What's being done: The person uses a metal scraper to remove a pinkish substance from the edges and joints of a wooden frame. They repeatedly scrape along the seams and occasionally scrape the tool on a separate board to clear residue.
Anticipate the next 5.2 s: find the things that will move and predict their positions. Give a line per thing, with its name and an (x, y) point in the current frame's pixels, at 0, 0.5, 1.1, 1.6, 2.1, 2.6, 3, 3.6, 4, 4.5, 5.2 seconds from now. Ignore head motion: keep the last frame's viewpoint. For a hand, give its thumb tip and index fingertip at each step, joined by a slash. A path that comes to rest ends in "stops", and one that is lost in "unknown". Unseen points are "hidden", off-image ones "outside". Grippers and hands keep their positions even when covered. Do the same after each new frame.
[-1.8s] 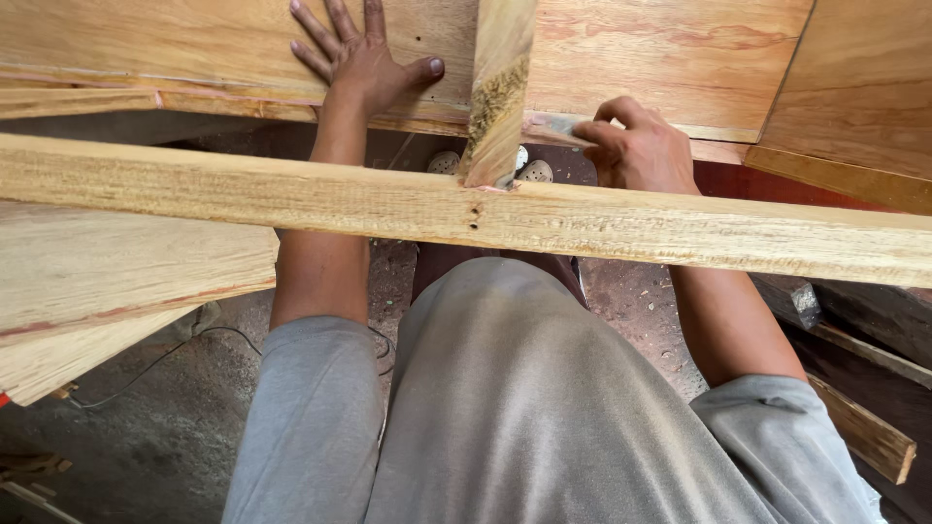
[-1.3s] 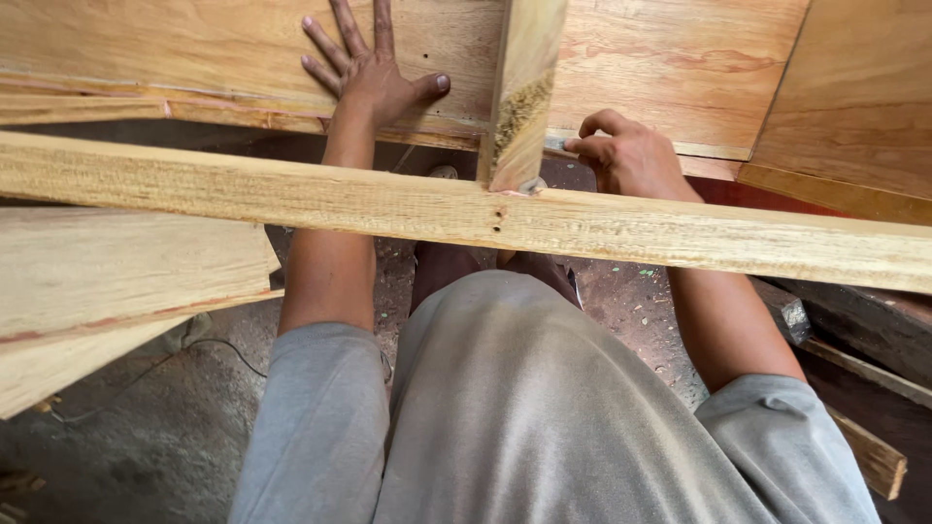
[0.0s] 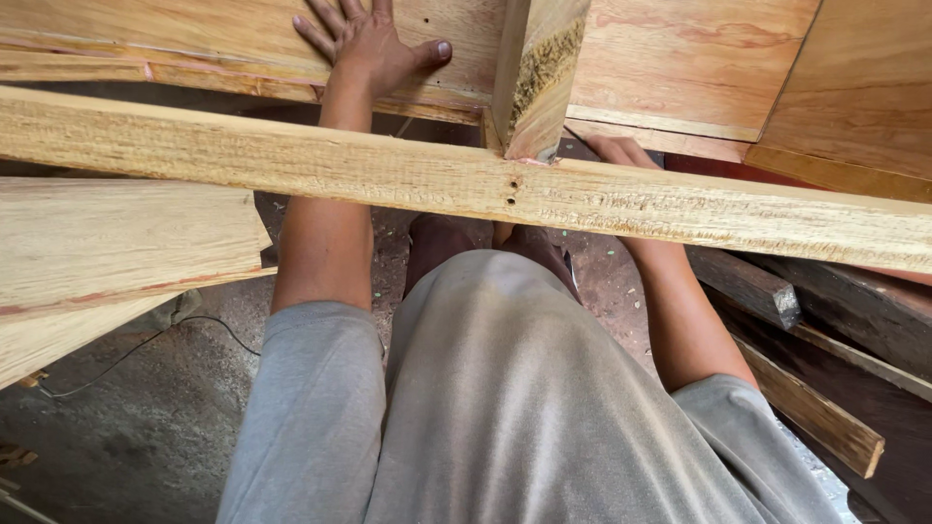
knife-like metal scraper with dark handle: (585, 144) (559, 131) (590, 130) (584, 116) (611, 123) (609, 128) (610, 132) (618, 135) (627, 133) (615, 146) (627, 147)
left hand: (452, 58)/outside (452, 60)/outside (456, 53)/outside (454, 49)/outside (450, 54)/outside (457, 45)/outside (448, 56)/outside (449, 48)/outside (411, 52)/outside (424, 49)/outside (441, 50)/outside
right hand: (580, 177)/(590, 140) (552, 166)/(565, 128) (596, 149)/(583, 129) (608, 138)/(595, 120) (632, 136)/(622, 124) (625, 141)/(614, 122) (629, 142)/(614, 130) (653, 153)/(630, 140) (660, 149)/(631, 131) (629, 167)/(621, 137) (643, 174)/(635, 151)

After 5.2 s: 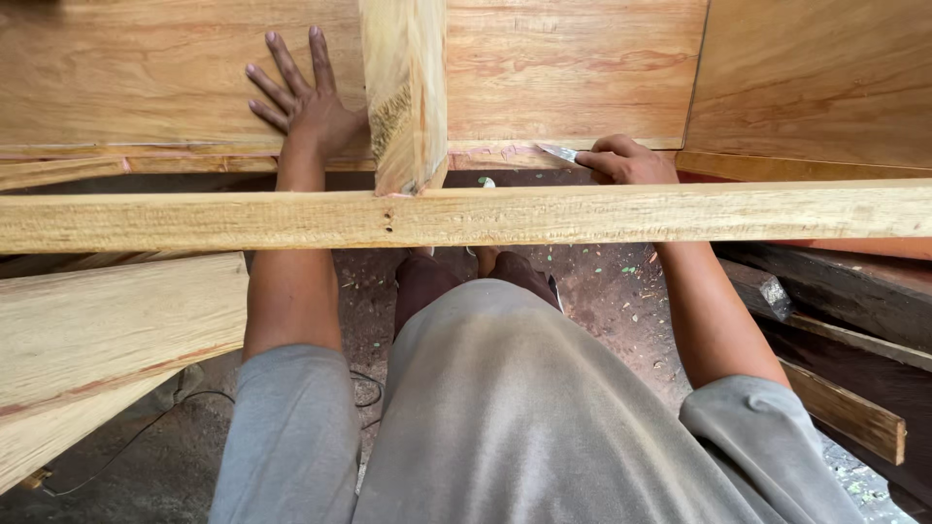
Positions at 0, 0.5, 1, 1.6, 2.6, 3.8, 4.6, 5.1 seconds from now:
knife-like metal scraper with dark handle: (574, 157) (583, 146) (578, 137) (540, 156) (463, 206) hidden (616, 201) (628, 206)
left hand: (386, 103)/(306, 28) (391, 104)/(310, 29) (332, 119)/(307, 25) (344, 112)/(292, 18) (379, 116)/(295, 25) (372, 109)/(294, 21) (360, 104)/(292, 36) (360, 101)/(294, 39)
right hand: (594, 179)/(582, 159) (601, 161)/(590, 149) (609, 144)/(586, 134) (545, 205)/(541, 190) (460, 212)/(456, 192) (521, 219)/(518, 190) (594, 215)/(617, 191) (618, 226)/(627, 207)

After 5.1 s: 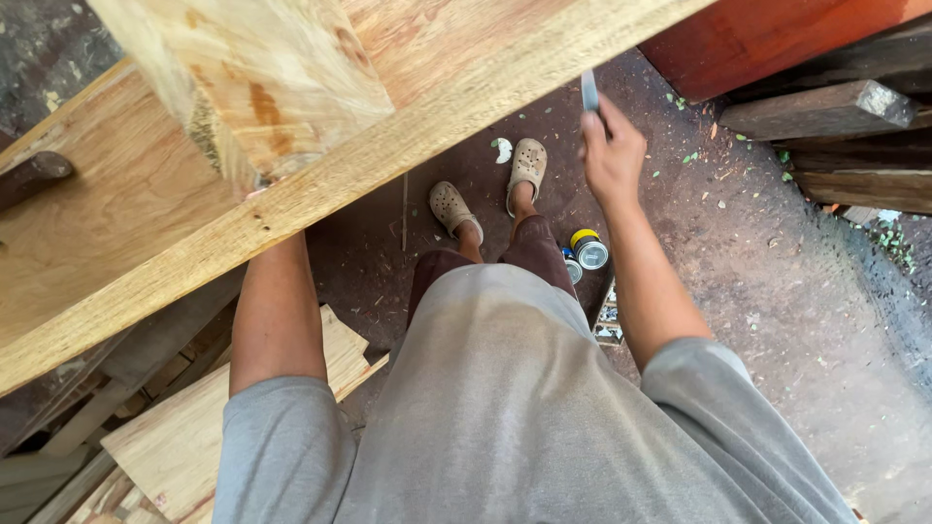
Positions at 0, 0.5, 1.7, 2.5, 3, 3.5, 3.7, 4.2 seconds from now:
knife-like metal scraper with dark handle: (590, 99) (599, 131) (578, 121) (541, 83) (519, 90) (525, 104) (541, 89) (567, 69)
left hand: (315, 140)/(246, 120) (312, 134)/(248, 114) (299, 132)/(246, 123) (289, 190)/(231, 125) (292, 119)/(229, 127) (293, 122)/(235, 124) (297, 129)/(246, 126) (312, 113)/(248, 114)
right hand: (589, 124)/(590, 100) (603, 141)/(604, 114) (586, 139)/(581, 112) (557, 102)/(566, 89) (540, 117)/(537, 96) (553, 116)/(557, 96) (572, 106)/(578, 85) (577, 97)/(580, 69)

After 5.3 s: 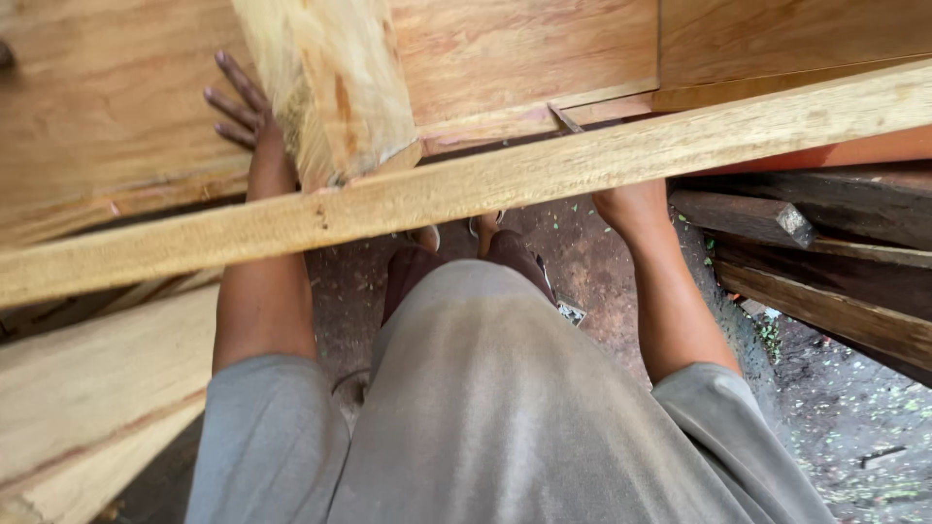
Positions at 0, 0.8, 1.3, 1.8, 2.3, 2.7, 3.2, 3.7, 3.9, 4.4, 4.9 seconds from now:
knife-like metal scraper with dark handle: (572, 125) (544, 220) (527, 247) (557, 166) (506, 130) (475, 139) (446, 149) (452, 149) (455, 149) (461, 148) (442, 152)
left hand: (301, 68)/(237, 56) (449, 286)/(445, 279) (445, 314)/(454, 305) (263, 89)/(202, 44) (265, 79)/(206, 51) (244, 131)/(223, 30) (247, 132)/(222, 32) (232, 120)/(163, 50) (230, 124)/(172, 48) (273, 121)/(226, 26) (285, 123)/(225, 28)
right hand: (589, 159)/(585, 154) (545, 232)/(541, 230) (528, 267)/(527, 257) (562, 200)/(562, 170) (510, 202)/(503, 185) (483, 216)/(479, 204) (457, 220)/(453, 203) (558, 194)/(556, 196) (516, 203)/(510, 199) (473, 226)/(461, 197) (504, 214)/(497, 189)

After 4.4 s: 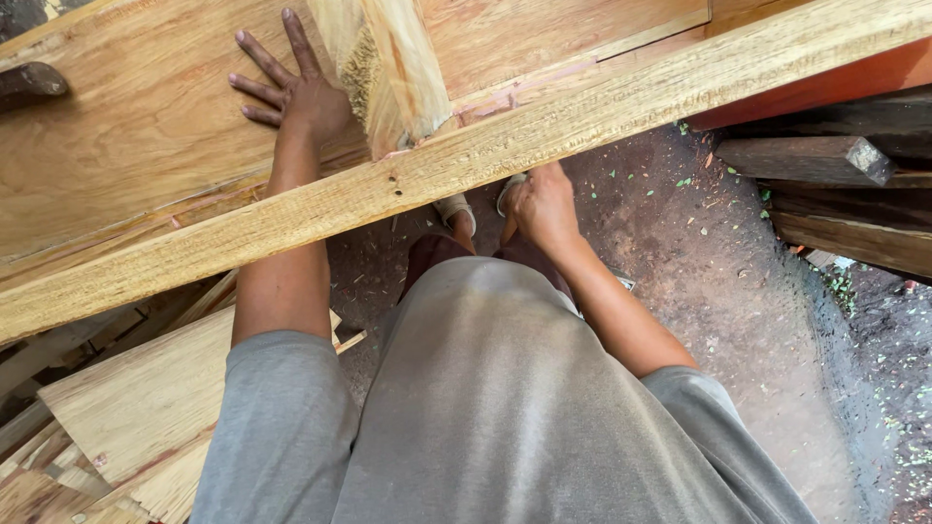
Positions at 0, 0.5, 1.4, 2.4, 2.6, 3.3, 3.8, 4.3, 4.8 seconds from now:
knife-like metal scraper with dark handle: (513, 103) (494, 110) (462, 122) (490, 120) (490, 121) (493, 107) (491, 109) (503, 110) (512, 84)
left hand: (324, 103)/(276, 11) (335, 104)/(275, 12) (373, 78)/(278, 19) (378, 83)/(281, 21) (374, 84)/(278, 21) (376, 84)/(282, 27) stops
right hand: (530, 184)/(516, 155) (561, 169)/(553, 143) (507, 173)/(496, 167) (507, 152)/(504, 125) (503, 147)/(494, 121) (511, 130)/(500, 103) (500, 139)/(500, 107) (535, 115)/(511, 106) (544, 88)/(521, 79)

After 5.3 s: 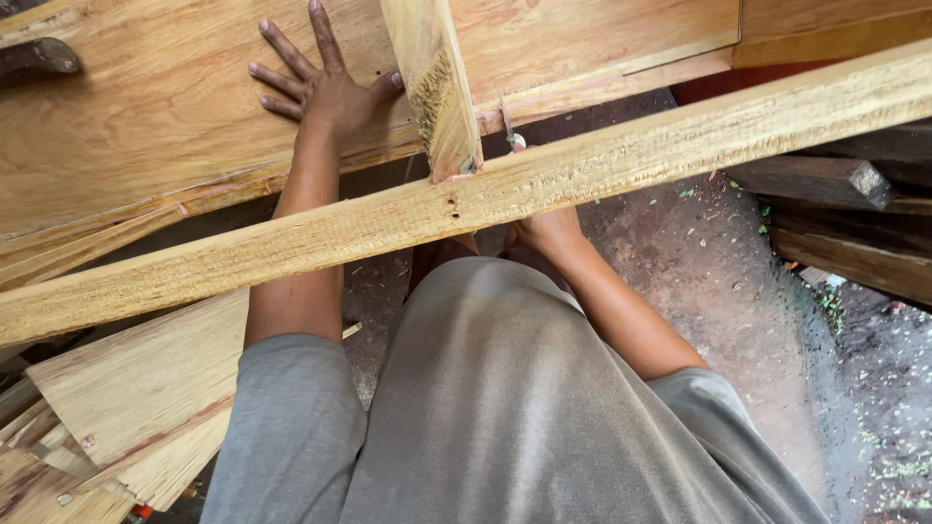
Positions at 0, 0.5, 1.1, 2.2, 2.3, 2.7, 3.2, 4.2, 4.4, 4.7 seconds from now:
knife-like metal scraper with dark handle: (510, 134) (494, 139) (512, 139) (643, 103) (606, 109) (653, 112) (675, 114) (691, 109) (679, 114) (668, 112)
left hand: (405, 79)/(309, 5) (404, 75)/outside (391, 77)/(311, 0) (363, 35)/(294, 9) (364, 32)/(294, 5) (361, 39)/(296, 11) (362, 48)/(299, 20) (367, 47)/(305, 22) stops
right hand: (501, 189)/(515, 144) (526, 196)/(518, 187) (509, 184)/(509, 175) (641, 169)/(626, 148) (632, 169)/(623, 156) (660, 167)/(652, 159) (701, 152)/(704, 142) (703, 142)/(713, 135) (697, 158)/(698, 146) (686, 171)/(672, 158)

